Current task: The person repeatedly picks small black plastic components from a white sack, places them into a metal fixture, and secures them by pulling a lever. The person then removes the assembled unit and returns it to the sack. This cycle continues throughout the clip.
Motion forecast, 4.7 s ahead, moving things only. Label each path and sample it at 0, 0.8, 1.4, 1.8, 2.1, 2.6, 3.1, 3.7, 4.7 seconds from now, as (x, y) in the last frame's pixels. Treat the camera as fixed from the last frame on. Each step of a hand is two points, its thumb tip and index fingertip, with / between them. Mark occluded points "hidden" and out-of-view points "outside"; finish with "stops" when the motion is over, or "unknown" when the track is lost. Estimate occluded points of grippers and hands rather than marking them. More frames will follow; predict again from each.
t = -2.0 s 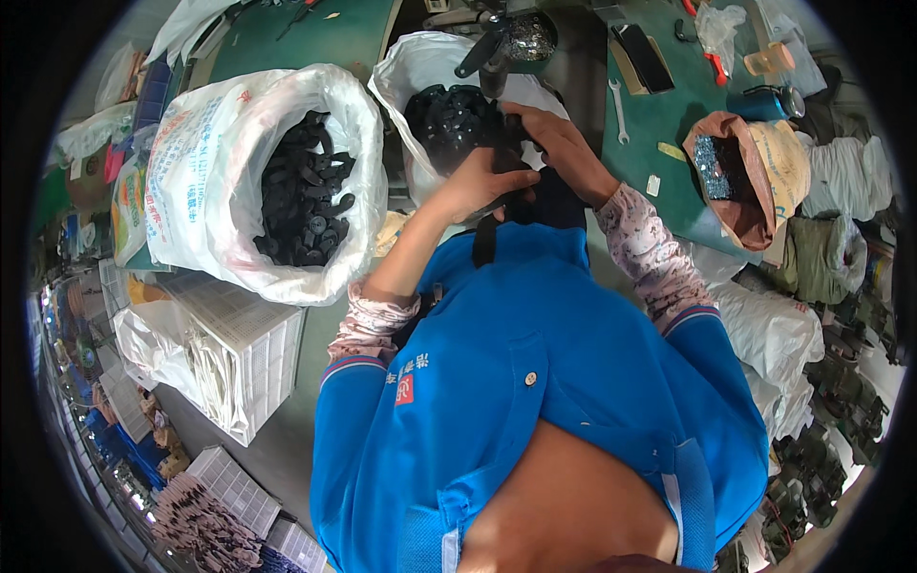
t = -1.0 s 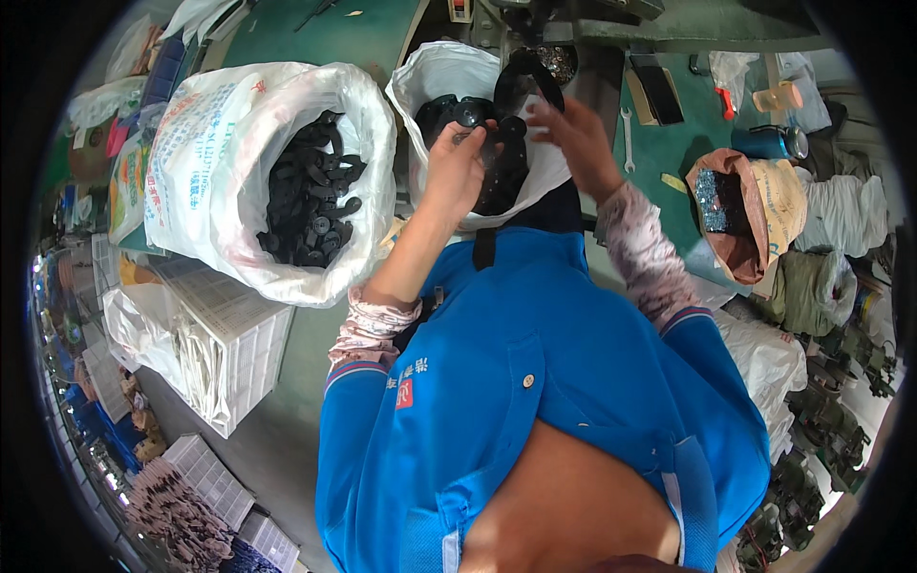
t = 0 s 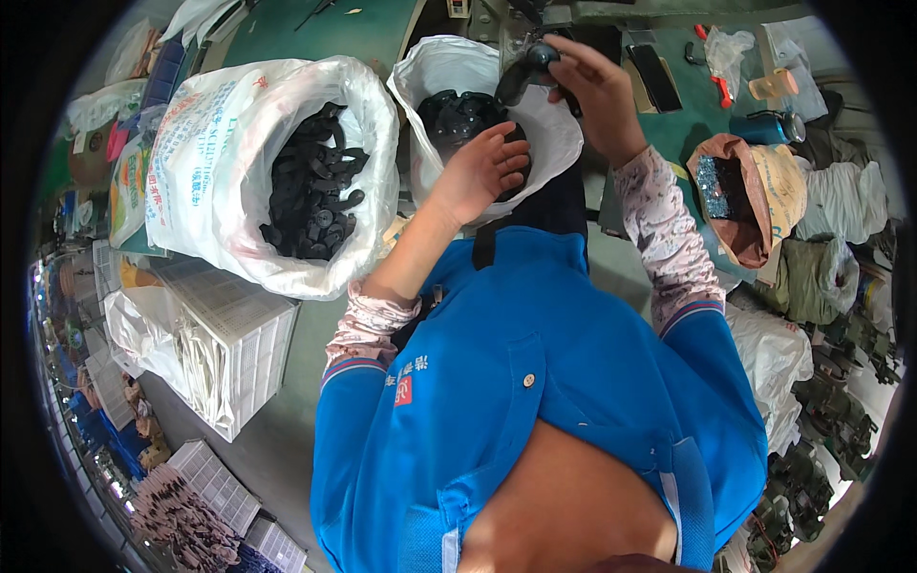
handful of black plastic components: hidden hidden hidden hidden hidden (310, 174) (306, 176) (308, 185) (348, 158)
black plastic hinged component: (540, 60) (515, 59) hidden hidden hidden hidden hidden hidden hidden
left hand: (494, 135)/(514, 128) (489, 141)/(499, 129) (303, 213)/(282, 159) (300, 200)/(280, 157) (301, 197)/(283, 156) (324, 190)/(298, 160) (321, 181)/(289, 166) (283, 174)/(295, 163) (331, 161)/(348, 133)
right hand: (554, 68)/(543, 48) (555, 72)/(547, 71) (523, 144)/(523, 124) (523, 185)/(517, 171) (519, 184)/(514, 172) (506, 183)/(498, 171) (511, 182)/(503, 171) (512, 180)/(503, 170) (436, 115)/(419, 105)

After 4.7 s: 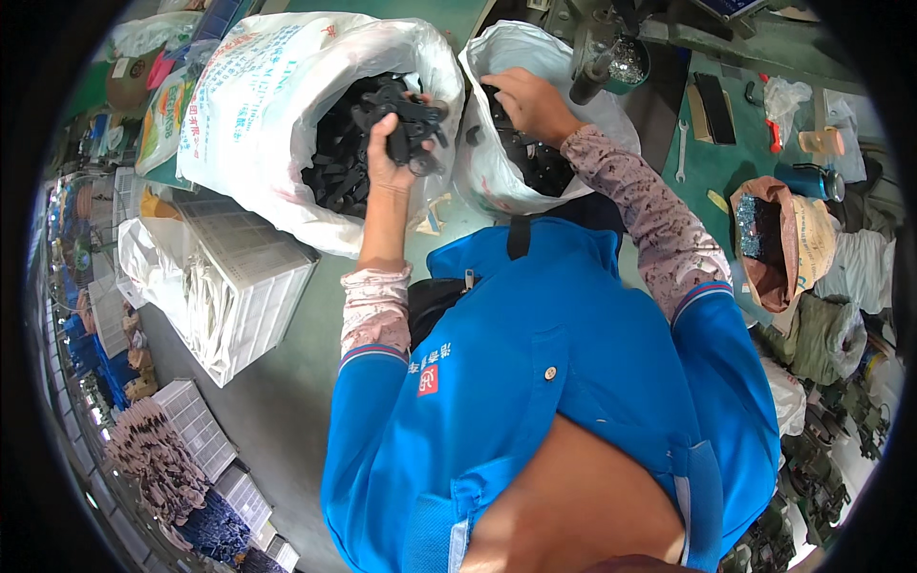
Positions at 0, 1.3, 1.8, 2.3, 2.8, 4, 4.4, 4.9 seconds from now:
handful of black plastic components: (405, 123) (502, 119) (519, 115) (527, 121) (534, 128) (523, 117) (530, 117) (541, 125)
black plastic hinged component: hidden (545, 100) (626, 71) (597, 63) (580, 50) hidden hidden hidden
black plastic hinged component: hidden hidden hidden hidden (590, 129) (607, 48) stops
left hand: (388, 122)/(410, 99) (525, 127)/(542, 113) (525, 115)/(548, 97) (534, 115)/(555, 101) (542, 123)/(559, 116) (519, 98)/(542, 88) (526, 95)/(550, 93) (549, 126)/(572, 123)
right hand: (502, 99)/(486, 85) (560, 105)/(546, 80) (630, 78)/(623, 57) (602, 88)/(597, 77) (594, 131)/(574, 109) (615, 52)/(608, 51) (583, 140)/(577, 108) (582, 161)/(567, 131)

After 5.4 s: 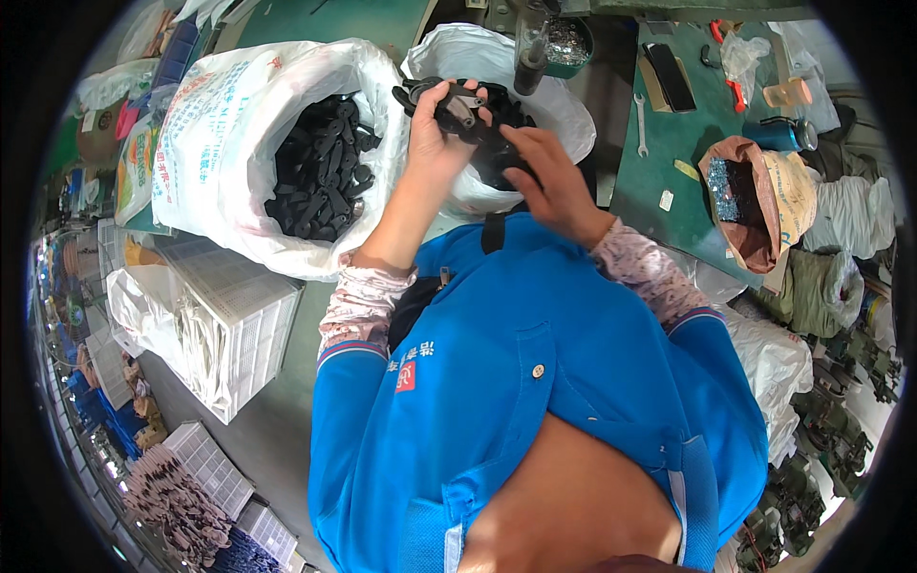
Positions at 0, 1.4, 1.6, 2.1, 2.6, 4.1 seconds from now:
handful of black plastic components: (449, 110) (475, 103) (479, 105) (483, 117) (482, 117) (474, 129)
black plastic hinged component: (497, 152) (525, 25) (525, 25) (525, 25) hidden hidden
black plastic hinged component: hidden hidden (515, 97) (524, 112) (539, 37) hidden
left hand: (442, 86)/(455, 84) (499, 114)/(503, 101) (506, 111)/(509, 102) (515, 129)/(515, 117) (497, 112)/(504, 98) (486, 123)/(491, 109)
right hand: (516, 167)/(505, 134) (520, 105)/(518, 101) (531, 104)/(527, 103) (536, 115)/(527, 96) (550, 37)/(541, 33) (560, 78)/(554, 55)

